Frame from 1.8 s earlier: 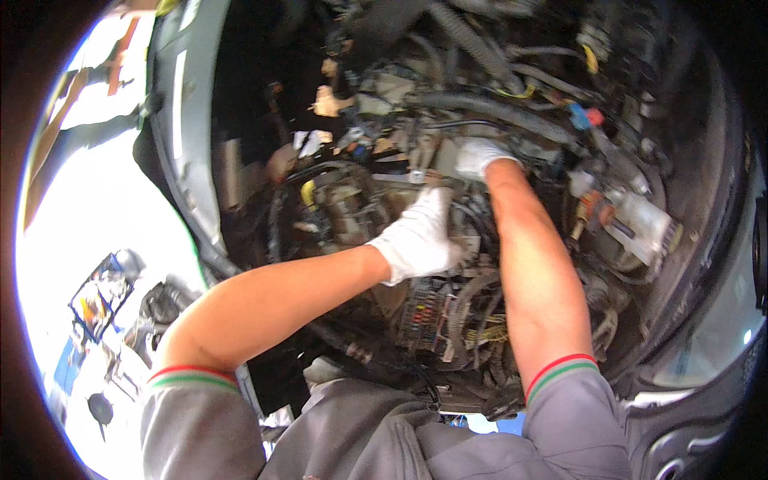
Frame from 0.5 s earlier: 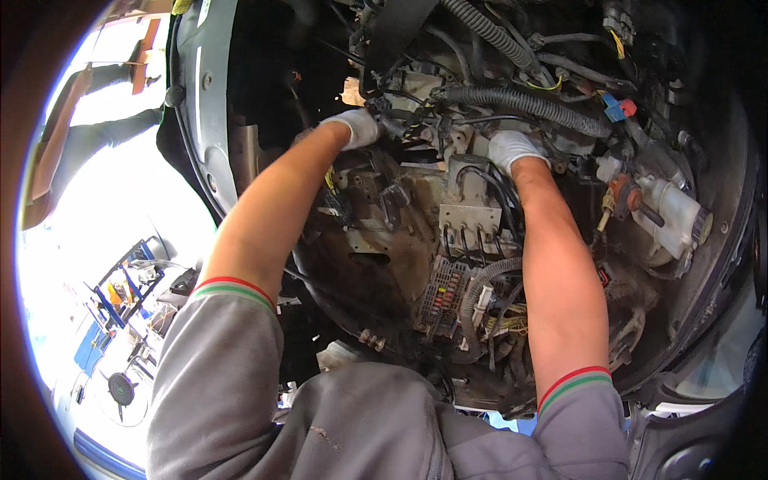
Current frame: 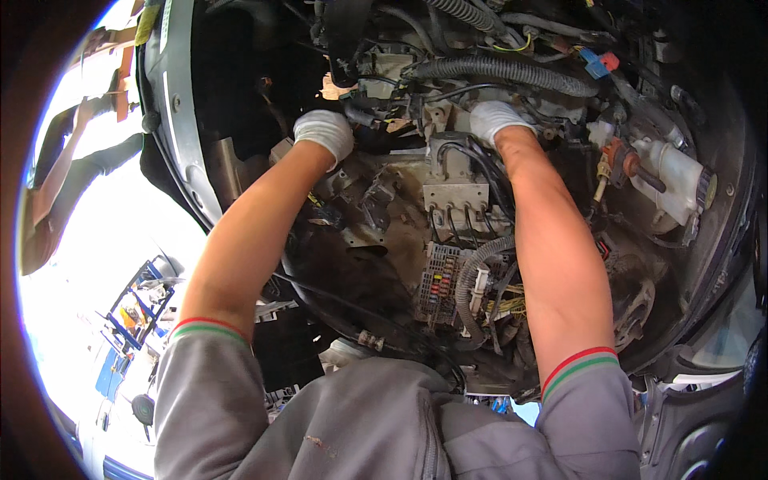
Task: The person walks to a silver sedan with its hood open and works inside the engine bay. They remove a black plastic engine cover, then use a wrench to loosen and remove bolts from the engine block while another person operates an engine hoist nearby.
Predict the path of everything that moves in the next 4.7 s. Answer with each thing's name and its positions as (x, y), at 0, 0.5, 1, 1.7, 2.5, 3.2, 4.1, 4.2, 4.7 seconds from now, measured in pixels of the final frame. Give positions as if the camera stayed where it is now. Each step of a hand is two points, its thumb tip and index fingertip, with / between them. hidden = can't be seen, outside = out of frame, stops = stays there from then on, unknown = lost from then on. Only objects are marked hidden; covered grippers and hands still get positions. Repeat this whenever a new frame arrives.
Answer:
left hand: (348, 136)/(339, 131) (430, 158)/(449, 142) (460, 205)/(444, 149) (461, 204)/(440, 148) (447, 198)/(441, 151) (454, 199)/(438, 150) (456, 197)/(440, 147) (460, 191)/(442, 144) (379, 115)/(369, 107)
right hand: (475, 119)/(478, 120) (475, 123)/(477, 122) (478, 123)/(478, 120) (470, 118)/(474, 117) (464, 113)/(463, 108) (468, 119)/(473, 117) (477, 118)/(480, 120) (474, 117)/(483, 119) (474, 116)/(482, 110)

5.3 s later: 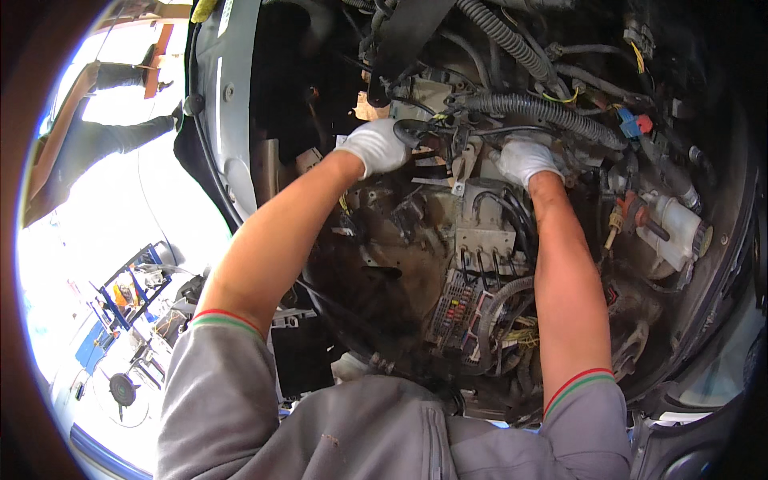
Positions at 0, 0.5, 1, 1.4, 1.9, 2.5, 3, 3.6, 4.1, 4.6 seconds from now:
grey corrugated wiring harness: (534, 108) (534, 107) (695, 58) (659, 39) (686, 70) (566, 147) stops
engine and gearbox assembly: (468, 94) (465, 95) (475, 95) (472, 88) (475, 91) (493, 92) (469, 90) (492, 108) (488, 94) (491, 106)
left hand: (409, 143)/(414, 134) (390, 108)/(368, 95) unknown
right hand: (501, 155)/(507, 153) (495, 152)/(505, 146) (497, 154)/(498, 152) (498, 156)/(496, 154) (496, 152)/(503, 149) (492, 149)/(498, 144) (480, 133)/(492, 136) (508, 149)/(511, 145) (510, 158)/(507, 155) (515, 163)/(519, 165)

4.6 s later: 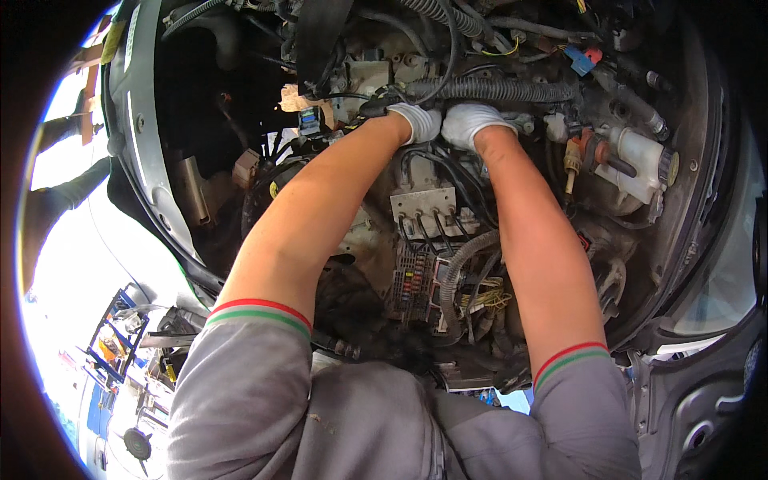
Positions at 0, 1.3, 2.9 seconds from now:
left hand: (434, 118)/(435, 119) (427, 129)/(423, 124) (394, 138)/(408, 108)
right hand: (448, 122)/(454, 123) (447, 213)/(452, 175) (447, 216)/(453, 171)

